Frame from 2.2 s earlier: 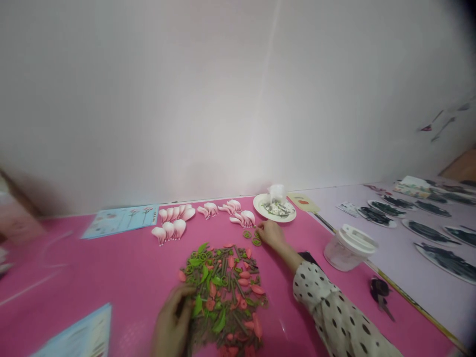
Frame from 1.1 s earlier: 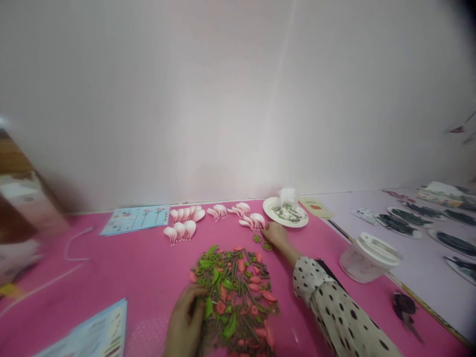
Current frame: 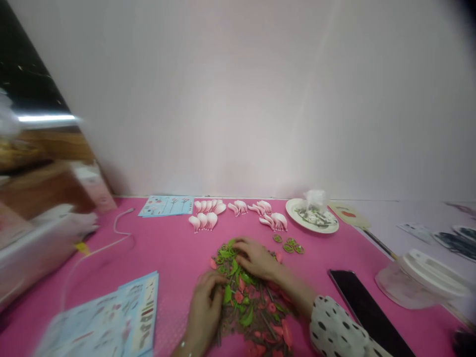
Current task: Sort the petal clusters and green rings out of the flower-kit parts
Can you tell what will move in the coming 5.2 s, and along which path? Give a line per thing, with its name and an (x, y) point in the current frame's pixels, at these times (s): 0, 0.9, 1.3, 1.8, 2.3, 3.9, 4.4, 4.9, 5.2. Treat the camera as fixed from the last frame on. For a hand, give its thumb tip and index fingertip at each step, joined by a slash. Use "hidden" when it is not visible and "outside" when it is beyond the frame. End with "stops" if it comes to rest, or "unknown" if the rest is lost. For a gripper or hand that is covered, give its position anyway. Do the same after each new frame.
pile of mixed flower-kit parts: (249, 300) (255, 301) (250, 299) (244, 296) (244, 298) (250, 301) (248, 299) (252, 298) (250, 275)
left hand: (221, 287)/(228, 285) (223, 291)/(228, 277) (221, 282)/(225, 274) (207, 274)/(213, 270) (208, 274)/(214, 271) unknown
right hand: (240, 258)/(230, 248) (274, 259)/(264, 259) (258, 297)/(255, 269) (234, 307)/(228, 303) (236, 280)/(233, 290) (267, 266)/(270, 268) (255, 284)/(256, 292) (260, 282)/(255, 285) (251, 304)/(247, 308)

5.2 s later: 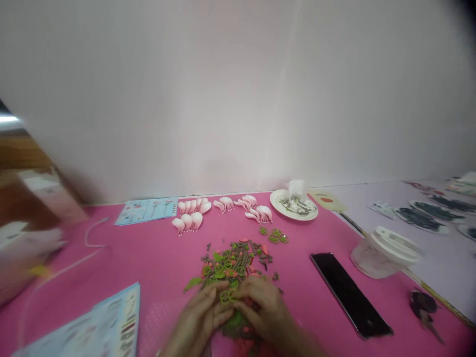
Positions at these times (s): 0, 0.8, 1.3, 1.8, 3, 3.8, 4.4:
pile of mixed flower-kit parts: (235, 273) (235, 273) (235, 273) (241, 295) (231, 287) (228, 291) (221, 289)
handful of green rings: (227, 297) (232, 301) (221, 299) (210, 297) (208, 291) (189, 291) (200, 295)
left hand: (220, 289)/(227, 285) (217, 288)/(231, 278) (223, 291)/(230, 289) (210, 287)/(216, 277) (209, 285)/(209, 268) (191, 274)/(191, 272) (202, 272)/(206, 273)
right hand: (236, 301)/(232, 305) (244, 296)/(239, 285) (232, 317)/(221, 313) (255, 274)/(252, 275) (232, 257)/(230, 262) (222, 262)/(220, 267) (213, 263)/(213, 273)

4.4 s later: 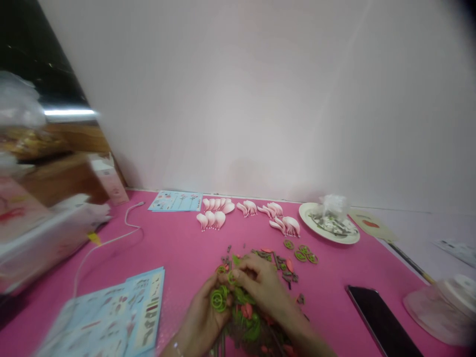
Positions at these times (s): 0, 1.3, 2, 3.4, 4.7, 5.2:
handful of green rings: (219, 298) (217, 299) (218, 305) (192, 289) (235, 335) (235, 337)
left hand: (223, 274)/(227, 277) (217, 273)/(225, 272) (219, 275)/(229, 274) (197, 270)/(194, 267) (247, 314)/(249, 320) (246, 312)/(251, 315)
right hand: (236, 269)/(235, 280) (243, 296)/(221, 284) (243, 314)/(218, 292) (301, 299)/(292, 300) (305, 340)/(299, 342) (310, 334)/(304, 331)

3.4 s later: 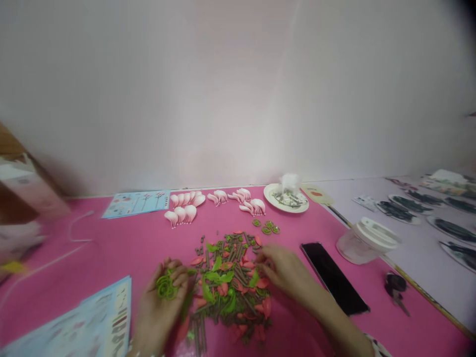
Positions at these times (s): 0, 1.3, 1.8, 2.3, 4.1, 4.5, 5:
pile of mixed flower-kit parts: (229, 288) (238, 280) (234, 278) (232, 279) hidden (228, 272) (228, 270)
handful of green rings: (166, 286) (212, 312) (213, 313) (217, 321) (175, 285) (175, 287) (182, 287)
left hand: (169, 266)/(165, 264) (222, 290)/(224, 294) (221, 289)/(227, 290) (226, 291)/(229, 302) (180, 271)/(175, 275) (180, 273)/(176, 276) (189, 273)/(184, 274)
right hand: (267, 263)/(260, 267) (272, 295)/(268, 297) (276, 289)/(272, 288) (270, 290)/(271, 292) unknown

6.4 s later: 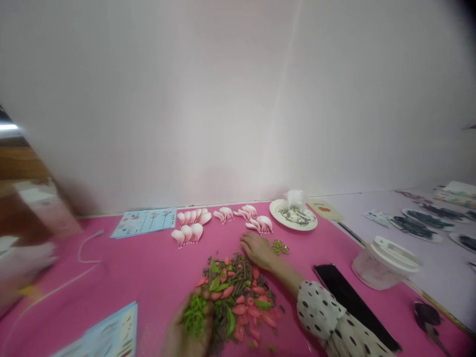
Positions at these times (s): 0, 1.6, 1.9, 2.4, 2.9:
left hand: (199, 297)/(201, 287) (198, 302)/(199, 299) (193, 296)/(213, 289) (190, 291)/(221, 281) (191, 294)/(221, 285)
right hand: (242, 243)/(237, 244) (187, 319)/(199, 318) (188, 305)/(207, 298) (236, 234)/(241, 234) (238, 235)/(241, 235)

